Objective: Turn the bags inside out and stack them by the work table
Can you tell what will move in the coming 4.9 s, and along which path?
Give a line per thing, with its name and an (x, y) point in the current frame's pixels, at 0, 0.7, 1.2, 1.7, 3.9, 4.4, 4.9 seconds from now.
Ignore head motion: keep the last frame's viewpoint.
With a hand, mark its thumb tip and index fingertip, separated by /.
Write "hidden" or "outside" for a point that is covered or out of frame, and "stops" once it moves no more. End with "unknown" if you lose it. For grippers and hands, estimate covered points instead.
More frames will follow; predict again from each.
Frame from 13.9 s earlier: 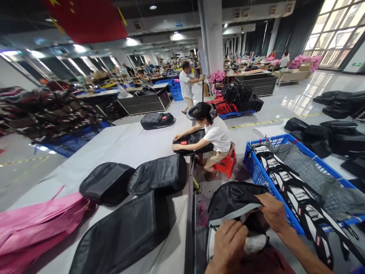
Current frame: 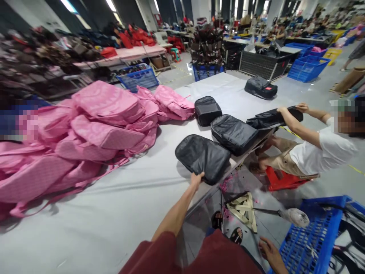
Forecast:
black backpack with grey zipper band: (202, 158) (216, 192) (205, 180) (205, 178) (205, 182) (202, 183) (241, 217)
left hand: (206, 171)/(201, 171) (202, 226)/(200, 222) (188, 195)/(176, 180) (191, 202)/(178, 191) (202, 220)/(206, 217) (211, 197)/(214, 191) (229, 240)/(239, 238)

